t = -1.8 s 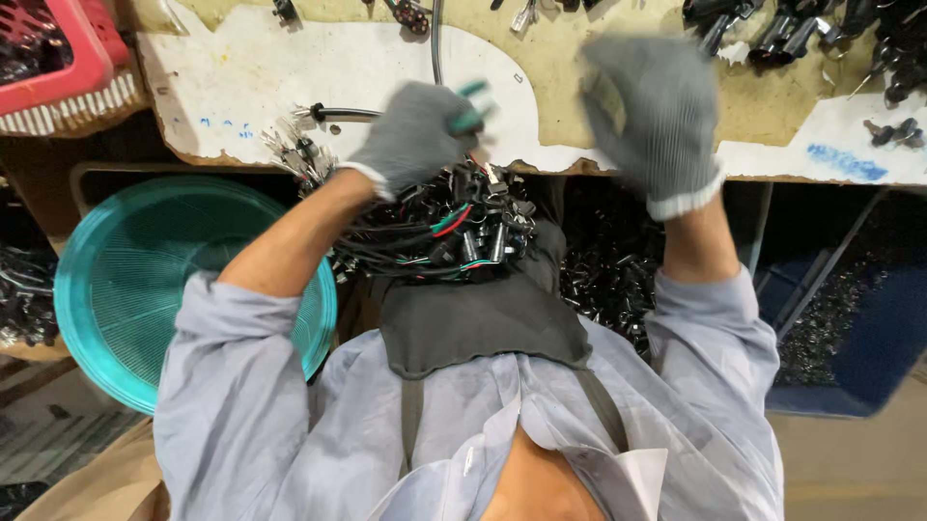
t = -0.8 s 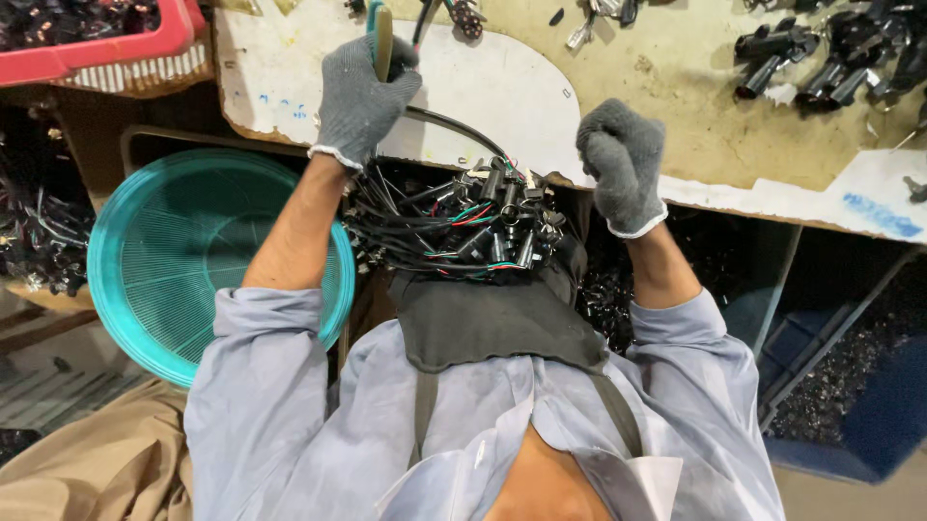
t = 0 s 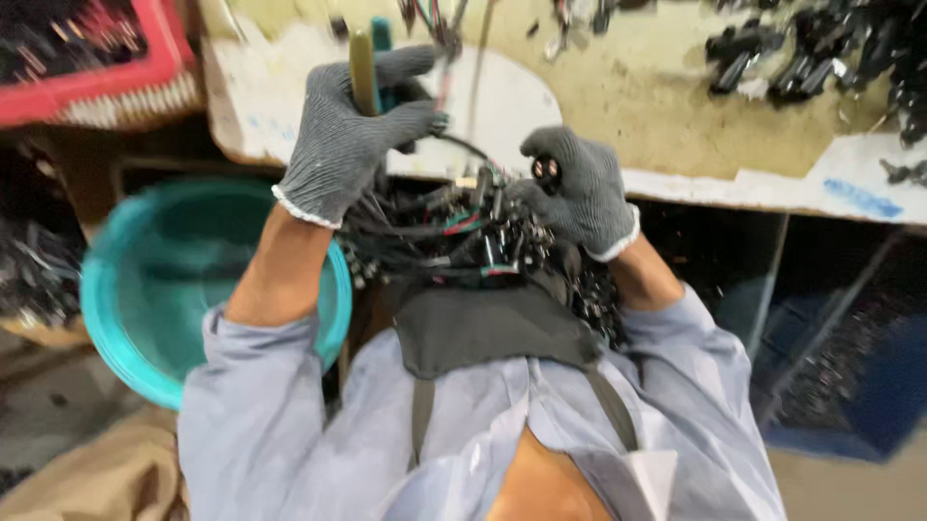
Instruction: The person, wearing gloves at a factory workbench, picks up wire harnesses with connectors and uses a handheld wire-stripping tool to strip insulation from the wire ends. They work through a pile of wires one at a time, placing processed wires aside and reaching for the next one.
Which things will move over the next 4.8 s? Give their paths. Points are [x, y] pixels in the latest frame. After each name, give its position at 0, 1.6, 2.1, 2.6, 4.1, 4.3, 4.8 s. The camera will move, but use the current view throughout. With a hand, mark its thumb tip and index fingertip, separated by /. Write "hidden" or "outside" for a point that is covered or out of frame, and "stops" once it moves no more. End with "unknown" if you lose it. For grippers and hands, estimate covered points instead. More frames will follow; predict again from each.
teal-handled pliers: [369, 72] [385, 61] [416, 32] [345, 32] [434, 84] [428, 77] [408, 77]
black cable with colored wires: hidden [419, 24] [423, 2] [419, 33] [457, 191] stops
black switch housing: hidden hidden [673, 65] [553, 169] hidden hidden hidden
left hand: [437, 115]/[434, 67] [417, 77]/[408, 70] [413, 48]/[421, 21] [419, 54]/[420, 31] [472, 98]/[447, 110] [455, 123]/[429, 114] [430, 122]/[405, 110]
right hand: [510, 185]/[532, 148] [625, 7]/outside [659, 88]/[656, 47] [513, 173]/[538, 154] [574, 136]/[567, 93] [668, 8]/outside [803, 1]/outside

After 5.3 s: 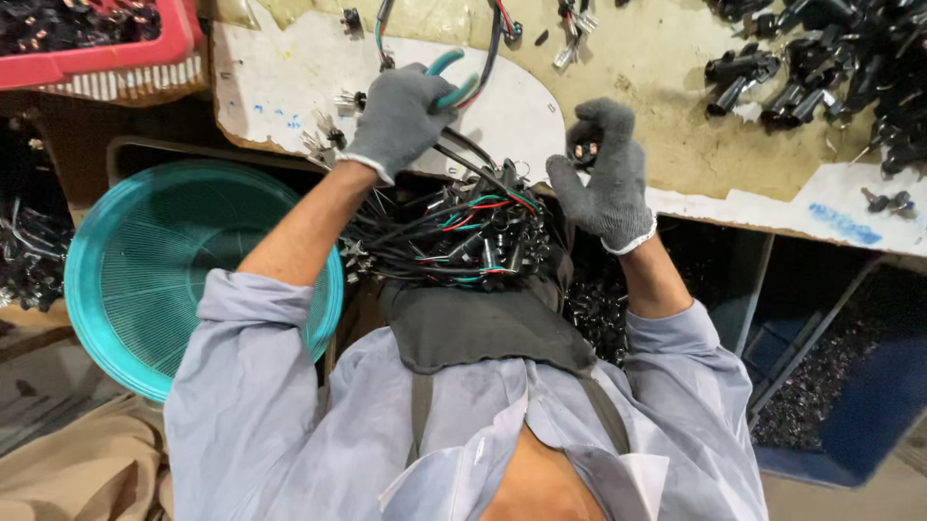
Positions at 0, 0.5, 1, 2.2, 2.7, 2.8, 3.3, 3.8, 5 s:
teal-handled pliers: [452, 81] [485, 80] [470, 130] [365, 40] [431, 63] [414, 26] [403, 14] [425, 62] [472, 116]
black cable with colored wires: [491, 51] [505, 44] [540, 124] [399, 217] [399, 217] [399, 217] [399, 217] [399, 217] hidden
black cable with colored wires: [382, 22] [382, 22] [382, 22] outside [427, 10] [390, 4] [407, 9] [423, 14] [509, 96]
black switch housing: [584, 149] [568, 165] [534, 189] hidden hidden hidden hidden hidden hidden
black switch housing: hidden hidden hidden hidden hidden hidden outside [572, 156] [536, 181]
left hand: [456, 114]/[454, 101] [458, 102]/[475, 90] [503, 187]/[517, 138] [404, 48]/[389, 30] [449, 79]/[451, 58] [433, 40]/[432, 20] [409, 25]/[409, 8] [418, 87]/[412, 79] [516, 157]/[518, 127]
right hand: [563, 154]/[585, 118] [541, 169]/[556, 146] [500, 227]/[523, 161] [490, 192]/[501, 145] unknown

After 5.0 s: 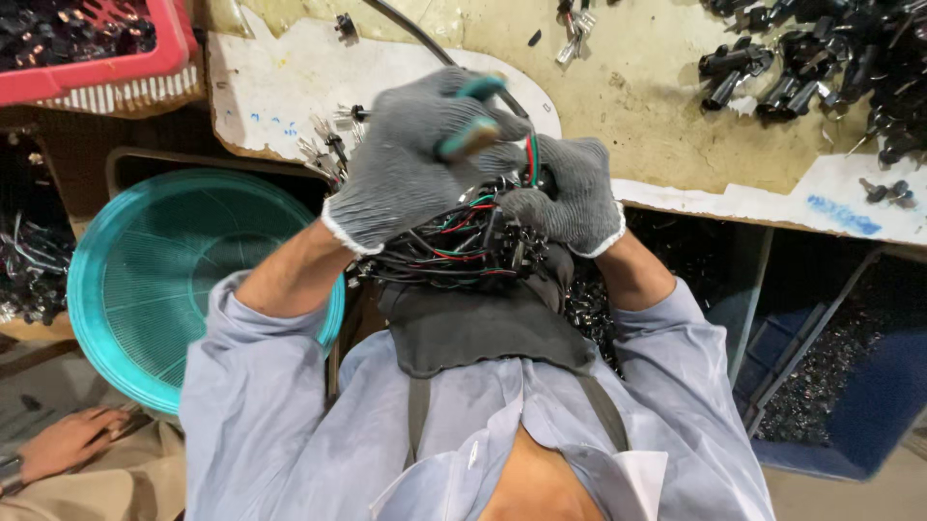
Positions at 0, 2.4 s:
teal-handled pliers: [471, 120] [479, 49]
left hand: [516, 160]/[516, 129] [484, 68]/[480, 61]

